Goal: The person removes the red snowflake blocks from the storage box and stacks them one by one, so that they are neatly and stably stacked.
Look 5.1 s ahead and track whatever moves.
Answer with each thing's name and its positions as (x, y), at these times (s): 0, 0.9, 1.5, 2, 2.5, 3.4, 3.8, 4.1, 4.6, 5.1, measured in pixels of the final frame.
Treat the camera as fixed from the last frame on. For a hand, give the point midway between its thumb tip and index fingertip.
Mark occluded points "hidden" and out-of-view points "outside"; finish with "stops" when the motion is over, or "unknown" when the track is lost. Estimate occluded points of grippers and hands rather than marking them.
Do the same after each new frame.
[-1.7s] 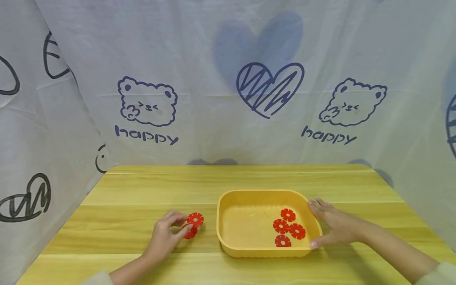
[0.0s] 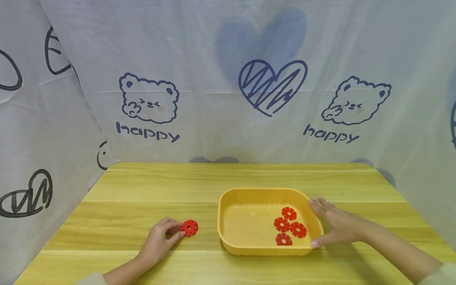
left hand: (186, 225) (185, 226) (185, 213) (197, 203) (213, 199) (241, 196) (255, 198) (268, 202) (280, 207) (278, 208)

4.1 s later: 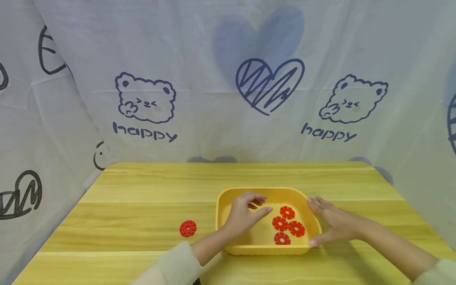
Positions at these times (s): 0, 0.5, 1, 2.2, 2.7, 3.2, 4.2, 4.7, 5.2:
red snowflake block: (280, 223) (280, 223) (280, 223) (281, 225) (279, 224) (273, 223) (265, 208) (250, 204) (237, 203)
left hand: (266, 201) (278, 206) (276, 207) (271, 218) (270, 220) (266, 219) (258, 206) (243, 202) (231, 201)

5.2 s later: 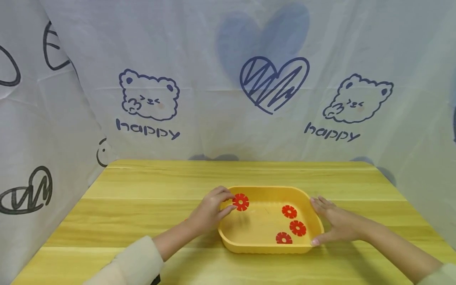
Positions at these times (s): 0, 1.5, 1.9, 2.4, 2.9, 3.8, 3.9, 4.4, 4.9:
red snowflake block: (240, 202) (207, 207) (197, 213) (191, 220) (190, 224) stops
left hand: (234, 200) (202, 207) (193, 213) (187, 218) (186, 222) stops

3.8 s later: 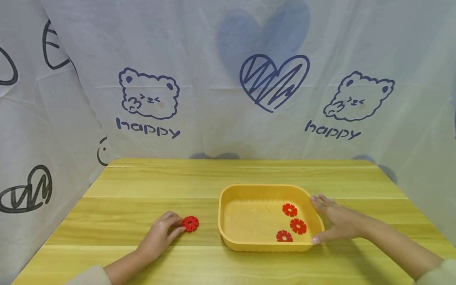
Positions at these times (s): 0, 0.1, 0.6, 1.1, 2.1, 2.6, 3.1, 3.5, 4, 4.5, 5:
left hand: (186, 222) (186, 222) (187, 222) (186, 222) (193, 200) (206, 198) (225, 197) (244, 199) (270, 207) (283, 220) (278, 227)

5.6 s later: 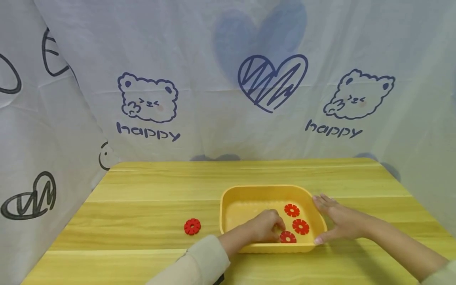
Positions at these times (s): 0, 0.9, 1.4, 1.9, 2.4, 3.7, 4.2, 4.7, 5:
red snowflake block: (288, 238) (290, 239) (287, 235) (281, 225) (272, 219) (240, 208) (229, 205) (217, 207) (210, 209)
left hand: (278, 230) (281, 232) (277, 229) (273, 219) (264, 214) (234, 206) (223, 204) (212, 207) (205, 208)

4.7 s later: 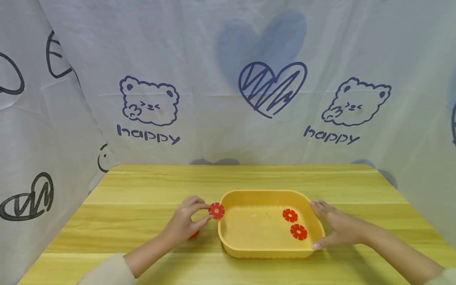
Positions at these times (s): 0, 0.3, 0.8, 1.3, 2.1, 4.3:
red snowflake block: (217, 211) (209, 212) (198, 216) (193, 224) (190, 230) (193, 233)
left hand: (211, 210) (204, 212) (194, 216) (190, 222) (186, 229) (187, 219)

